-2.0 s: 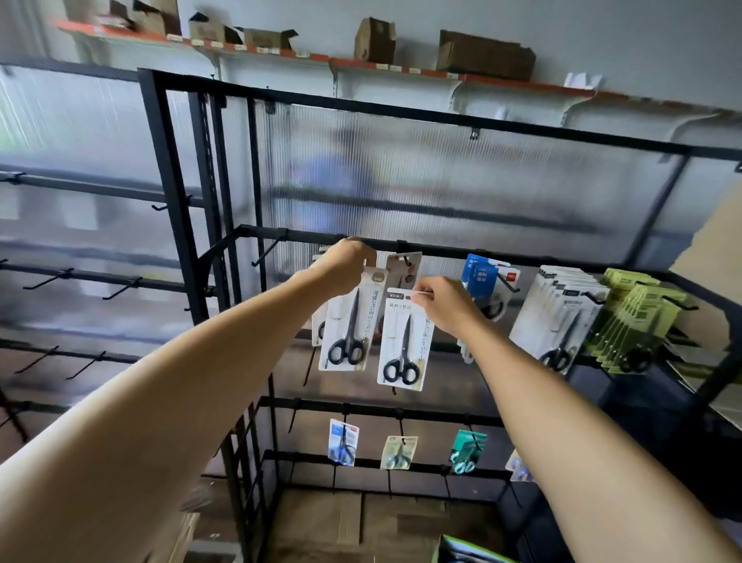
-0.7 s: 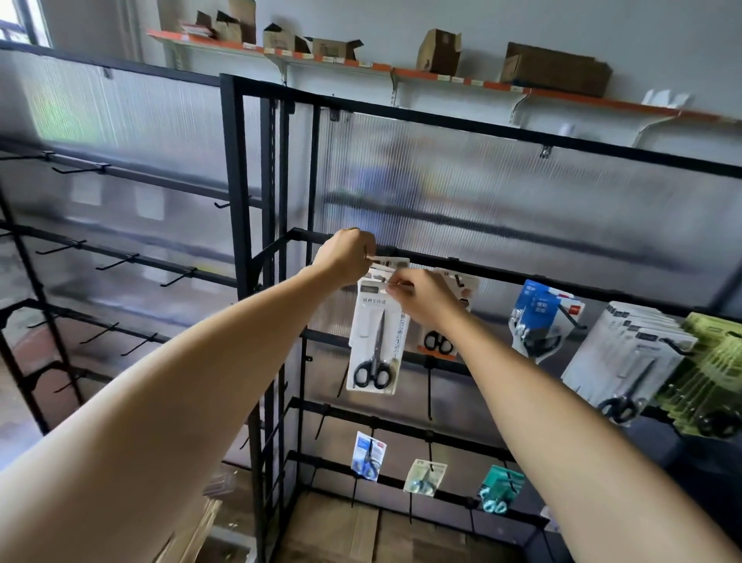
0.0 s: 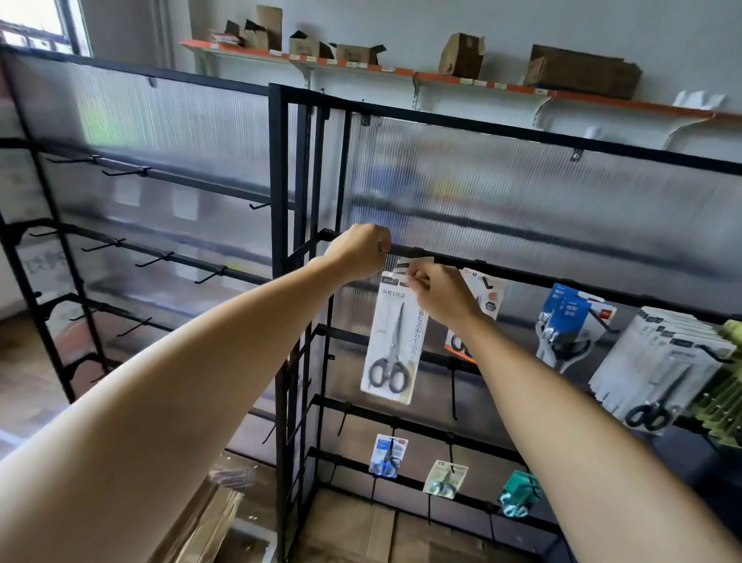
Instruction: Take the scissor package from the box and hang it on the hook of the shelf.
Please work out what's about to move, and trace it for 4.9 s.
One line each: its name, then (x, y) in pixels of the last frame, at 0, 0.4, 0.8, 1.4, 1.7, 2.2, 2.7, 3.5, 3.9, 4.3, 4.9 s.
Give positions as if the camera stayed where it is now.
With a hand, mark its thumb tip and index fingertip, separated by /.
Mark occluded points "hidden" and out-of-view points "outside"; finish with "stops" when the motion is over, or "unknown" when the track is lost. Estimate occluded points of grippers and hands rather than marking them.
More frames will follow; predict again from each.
white scissor package with gold seal: (395, 337) (390, 328) (409, 320) stops
left hand: (374, 249)/(387, 254) (376, 255)/(389, 255) (383, 307)/(385, 305) (435, 474)/(436, 469) (529, 551)/(516, 538) outside outside outside outside outside outside
right hand: (412, 278)/(408, 283) (421, 283)/(425, 289) (429, 300)/(441, 298) (463, 498)/(473, 490) outside outside outside outside outside outside outside

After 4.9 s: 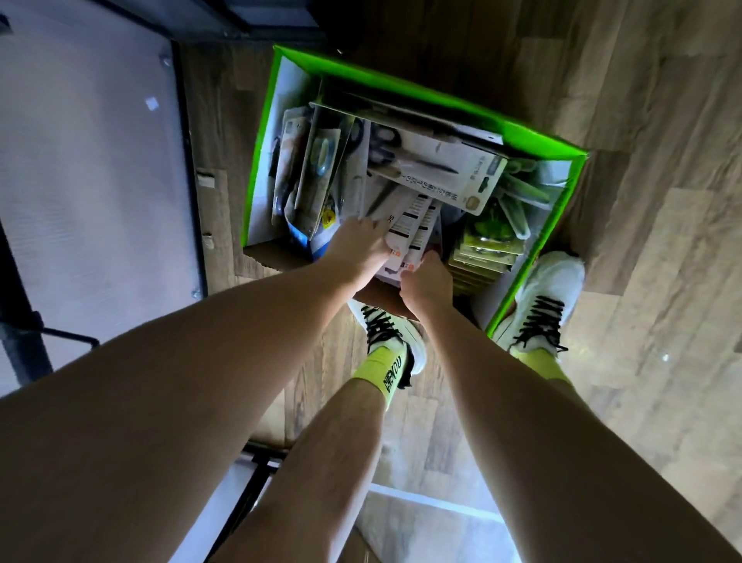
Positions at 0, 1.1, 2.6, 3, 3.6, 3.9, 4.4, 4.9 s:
white and orange scissor package: (415, 234) (433, 231) hidden hidden hidden hidden hidden hidden
left hand: (352, 264)/(358, 252) (364, 243)/(380, 228) unknown
right hand: (412, 271)/(416, 264) (457, 261)/(440, 247) unknown

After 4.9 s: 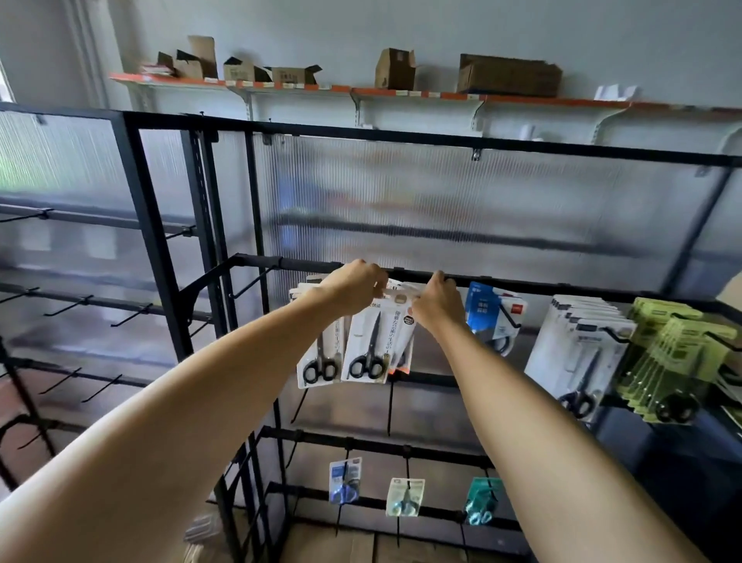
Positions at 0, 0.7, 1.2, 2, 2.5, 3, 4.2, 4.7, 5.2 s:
white scissor package with gold seal: (377, 337) (398, 337) (374, 340) (340, 356) (319, 362) (313, 338) (335, 356) hidden hidden
left hand: (374, 287)/(378, 291) (384, 285)/(397, 289) (371, 281)/(378, 288) (263, 272)/(276, 281) (281, 265)/(296, 273) (282, 285)/(290, 290) (542, 527)/(547, 530) outside outside
right hand: (423, 298)/(433, 282) (434, 306)/(428, 303) (405, 296)/(405, 292) (350, 295)/(346, 303) (326, 303)/(328, 297) (346, 304)/(362, 294) (560, 556)/outside outside outside

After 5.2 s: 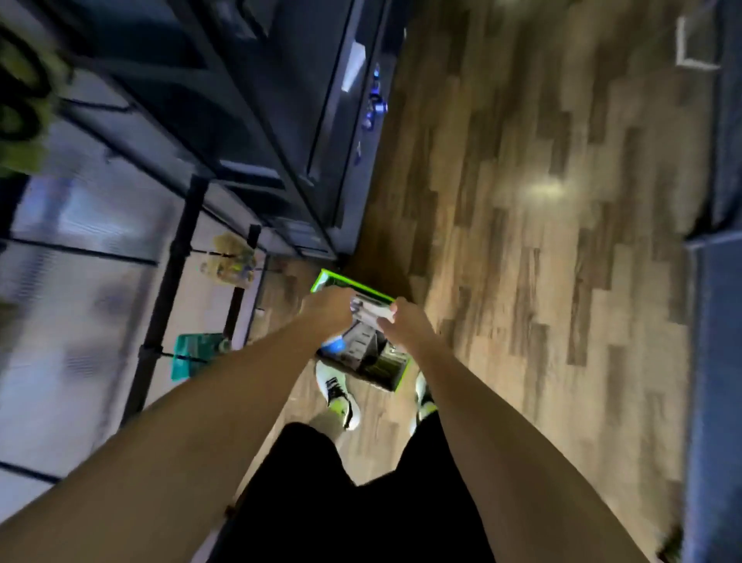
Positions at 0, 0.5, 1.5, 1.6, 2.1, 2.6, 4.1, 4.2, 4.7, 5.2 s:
white scissor package with gold seal: (373, 312) (373, 312) (373, 312) (369, 315) (368, 312) (361, 304) (229, 462) (230, 502) outside outside
white and orange scissor package: hidden (362, 342) (362, 342) (365, 340) (359, 346) (353, 343) (191, 503) (189, 527) outside outside
left hand: (345, 308)/(347, 304) (358, 335)/(355, 330) (371, 346)/(360, 329) (366, 346)/(358, 329) (354, 346)/(354, 338) (339, 335)/(345, 320) (168, 542)/(158, 537) outside outside outside
right hand: (379, 318)/(394, 312) (380, 352)/(388, 348) (387, 334)/(385, 311) (387, 331)/(384, 312) (387, 331)/(387, 329) (380, 327)/(379, 313) (217, 501)/(234, 469) outside/(224, 510) outside outside

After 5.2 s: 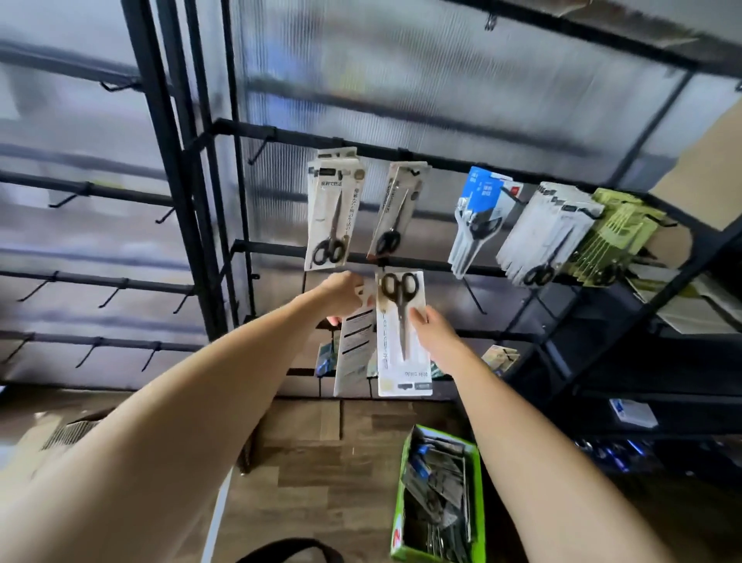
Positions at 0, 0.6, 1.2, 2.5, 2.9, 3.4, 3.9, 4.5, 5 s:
white scissor package with gold seal: (402, 333) (357, 341) (345, 295) (331, 231) (335, 229) (329, 215) (339, 200) stops
white and orange scissor package: (355, 348) (300, 336) (288, 312) (283, 261) (282, 259) (282, 269) (343, 281) (449, 284) (455, 268)
left hand: (350, 301)/(365, 284) (295, 289)/(308, 279) (295, 256)/(306, 255) (291, 198)/(303, 196) (284, 200)/(298, 195) (287, 222)/(297, 204) (334, 234)/(344, 231) (394, 232)/(402, 237) (421, 227)/(425, 232)
right hand: (408, 309)/(409, 313) (365, 348)/(350, 319) (363, 281)/(354, 257) (342, 178)/(339, 173) (348, 170)/(339, 166) (358, 181)/(359, 174) (359, 245)/(365, 249) (450, 231)/(453, 243) (468, 215)/(459, 199)

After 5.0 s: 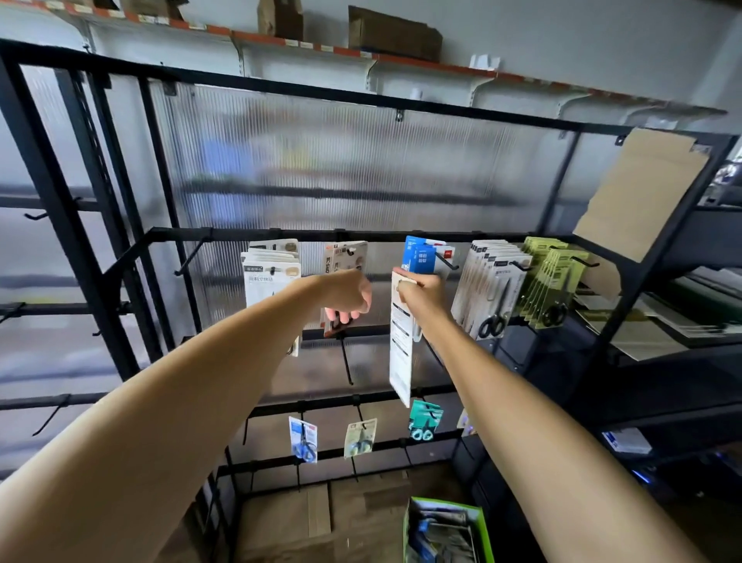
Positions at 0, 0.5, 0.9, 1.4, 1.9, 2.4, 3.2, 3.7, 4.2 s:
white and orange scissor package: (401, 339) (367, 334) (354, 327) (360, 309) (346, 290) (346, 290) hidden hidden hidden
left hand: (359, 306)/(365, 310) (384, 335)/(370, 327) (318, 311)/(333, 319) (324, 297)/(324, 302) (334, 306)/(327, 313) (401, 384)/(404, 379) (504, 516)/(497, 505) outside/(448, 558) outside
right hand: (402, 288)/(392, 273) (387, 292)/(397, 289) (390, 285)/(402, 293) (380, 269)/(380, 275) (370, 269)/(384, 273) (430, 396)/(435, 393) (522, 558)/outside outside outside

